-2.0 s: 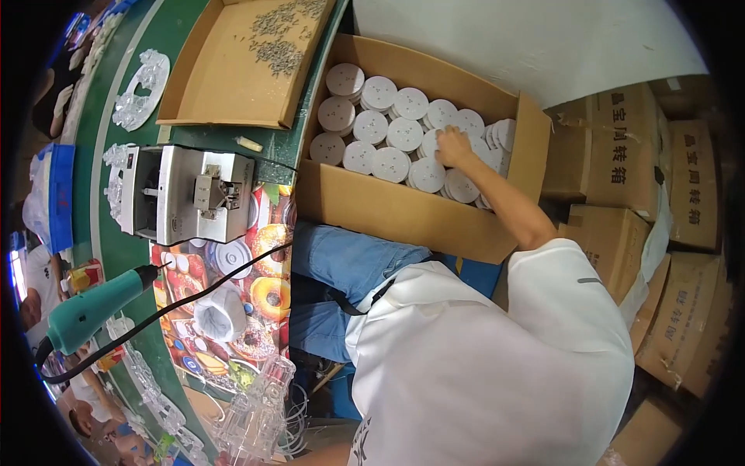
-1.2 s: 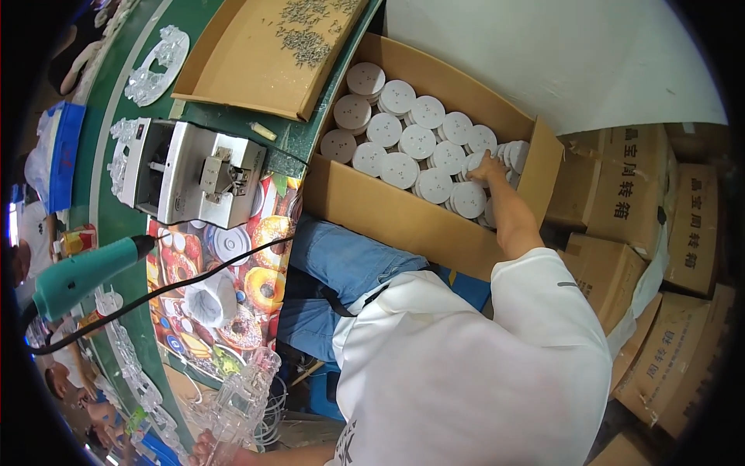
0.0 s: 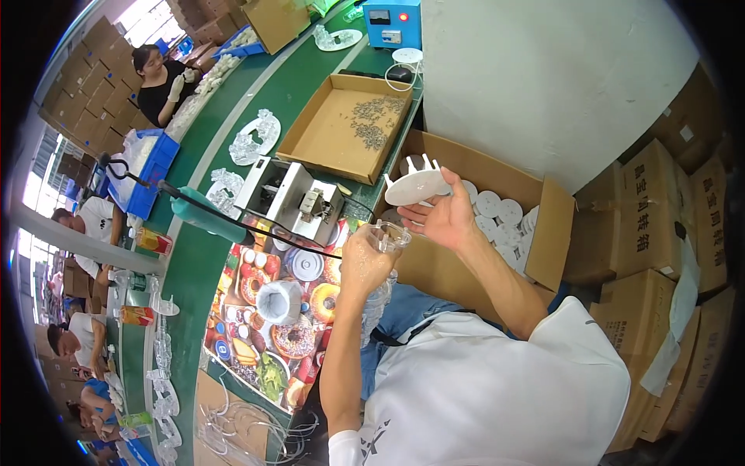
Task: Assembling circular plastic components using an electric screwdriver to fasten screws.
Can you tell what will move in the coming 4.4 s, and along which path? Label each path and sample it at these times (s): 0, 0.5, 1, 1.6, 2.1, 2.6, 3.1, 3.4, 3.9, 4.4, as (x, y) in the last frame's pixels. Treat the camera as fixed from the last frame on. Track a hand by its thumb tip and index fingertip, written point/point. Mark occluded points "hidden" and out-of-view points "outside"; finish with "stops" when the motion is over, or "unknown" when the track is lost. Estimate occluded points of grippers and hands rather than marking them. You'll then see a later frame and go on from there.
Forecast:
white plastic disc with pegs: (418, 186) (404, 185) (407, 199) (415, 179) (434, 206) (441, 209) (441, 209) (438, 208) (423, 209) (316, 326)
clear plastic column: (378, 280) (377, 260) (367, 281) (371, 281) (380, 282) (383, 282) (383, 286) (380, 286) (379, 281) hidden
left hand: (399, 245)/(383, 242) (390, 242)/(376, 234) (393, 246)/(379, 239) (403, 241)/(387, 239) (422, 229)/(414, 226) (432, 226)/(423, 226) (433, 228)/(424, 227) (426, 231)/(424, 225) (418, 224)/(408, 223) (313, 329)/(291, 295)
right hand: (444, 171)/(411, 190) (432, 176)/(411, 177) (433, 181)/(416, 180) (434, 184)/(429, 177) (458, 195)/(451, 194) (463, 198)/(457, 198) (460, 196)/(454, 197) (456, 194)/(450, 195) (438, 204)/(432, 197) (305, 158)/(293, 116)

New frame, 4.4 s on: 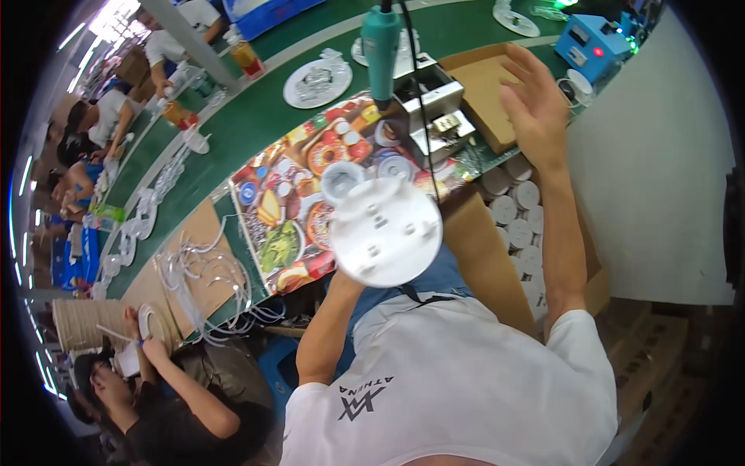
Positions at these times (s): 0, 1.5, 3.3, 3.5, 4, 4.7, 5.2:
white plastic disc with pegs: (385, 232) (300, 151) (325, 125) (321, 127) (311, 126) (287, 132) (290, 134)
clear plastic column: hidden (346, 177) (335, 179) (332, 179) (332, 175) (330, 163) (333, 166)
teal electric screwdriver: (381, 52) (479, 75) (226, 6) (225, 8) (220, 7) (492, 74) (479, 74)
left hand: (382, 233)/(381, 188) (244, 156)/(272, 127) (347, 145)/(312, 103) (346, 145)/(311, 100) (340, 141)/(305, 97) (314, 137)/(295, 104) (290, 134)/(284, 106)
right hand: (503, 89)/(515, 52) (453, 78)/(463, 52) outside outside outside (463, 77)/(474, 51) (452, 77)/(461, 56)

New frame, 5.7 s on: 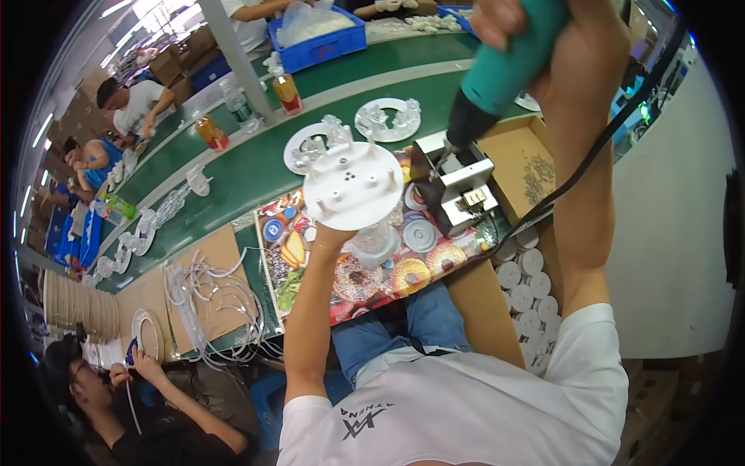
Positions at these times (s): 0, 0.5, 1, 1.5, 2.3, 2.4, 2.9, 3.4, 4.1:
white plastic disc with pegs: (353, 185) (356, 184) (358, 185) (360, 185) (340, 186) (332, 183) (327, 191) (329, 185) (358, 181)
teal electric screwdriver: (509, 61) (363, 42) (362, 56) (364, 67) (538, 78) (527, 120) (509, 159) (534, 139) (294, 69)
left hand: (375, 201)/(359, 163) (381, 203)/(358, 158) (377, 200)/(361, 157) (377, 208)/(363, 175) (364, 195)/(336, 148) (298, 184)/(311, 151) (356, 184)/(349, 171) (343, 184)/(330, 156) (378, 199)/(368, 166)
right hand: outside outside outside outside (514, 50)/(513, 36) (487, 124)/(499, 89) (486, 161)/(496, 142) (505, 137)/(512, 109) outside

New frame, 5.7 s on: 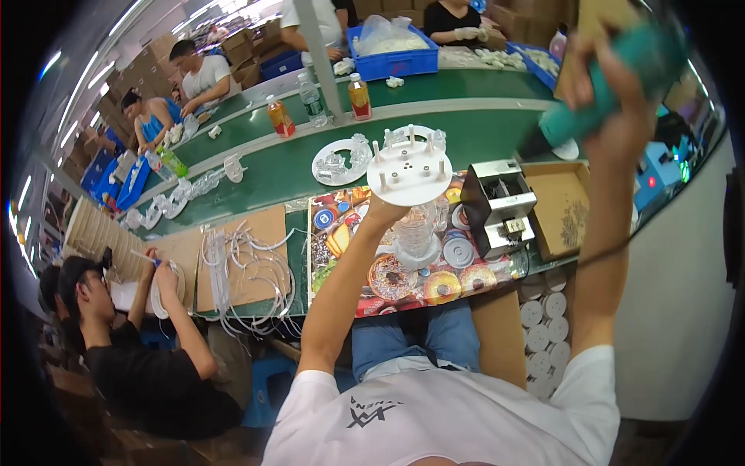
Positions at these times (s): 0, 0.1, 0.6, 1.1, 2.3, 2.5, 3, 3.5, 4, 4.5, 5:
white plastic disc with pegs: (409, 172) (398, 160) (264, 112) (296, 149) (280, 163) (266, 170) stops
clear plastic column: (414, 225) (405, 218) (287, 160) (254, 175) (243, 187) (228, 190) stops
teal electric screwdriver: (605, 89) (599, 166) (531, 214) (545, 240) (518, 208) (510, 196) (519, 202) (488, 179) (484, 172) (491, 172) (495, 165)
left hand: (422, 185)/(401, 151) (402, 175)/(397, 143) (277, 115)/(263, 105) (284, 153)/(281, 145) (280, 174)/(274, 163) (366, 190)/(362, 178) (448, 236)/(433, 211) (434, 249)/(428, 227) (433, 248)/(426, 231) (442, 246)/(431, 232) (444, 249)/(434, 233)
right hand: (604, 68)/(596, 33) (580, 152)/(589, 114) (511, 222)/(522, 183) (527, 247)/(542, 215) (498, 212)/(512, 177) (489, 197)/(501, 163) (496, 198)/(509, 166) (464, 189)/(476, 163) (460, 183)/(471, 162) (474, 181)/(478, 146) (482, 179)/(480, 144)

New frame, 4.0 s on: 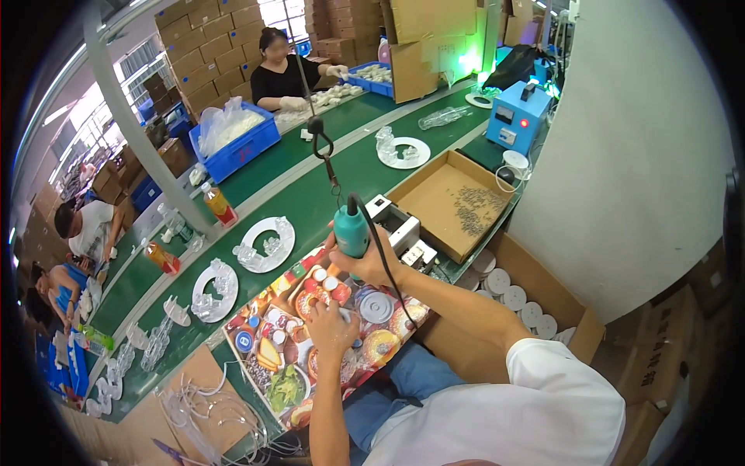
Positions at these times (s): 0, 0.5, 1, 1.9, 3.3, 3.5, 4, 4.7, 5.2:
teal electric screwdriver: (350, 233) (357, 228) (359, 218) (379, 183) (393, 180) (392, 177) (391, 181) (396, 183) (419, 168)
left hand: (352, 315)/(336, 303) (359, 307)/(342, 300) (362, 309)/(345, 299) (364, 307)/(346, 295) (363, 309)/(346, 298) (364, 309)/(347, 299) (363, 307)/(344, 297) (198, 459)/(186, 457) (192, 452)/(182, 443)
right hand: (334, 257)/(333, 230) (345, 248)/(334, 209) (353, 240)/(336, 203) (408, 175)/(393, 165) (387, 197)/(377, 187) (387, 196)/(377, 186) (384, 197)/(375, 186) (388, 204)/(372, 188) (407, 184)/(401, 178)

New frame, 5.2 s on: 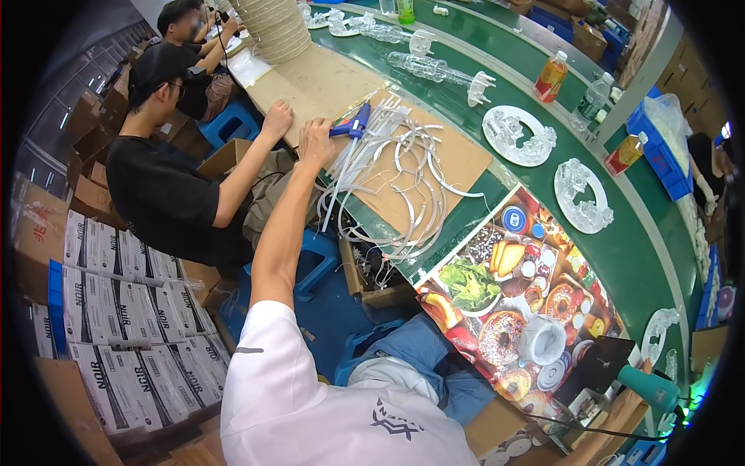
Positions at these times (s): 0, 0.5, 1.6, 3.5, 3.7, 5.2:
blue hot glue gun: (355, 123) (358, 118) (328, 94) (331, 83) (336, 100) (336, 102)
left hand: (325, 137)/(332, 124) (337, 123)/(349, 109) (322, 121)/(322, 110) (332, 112)/(328, 110) (330, 119)/(327, 116) (328, 123)/(321, 117)

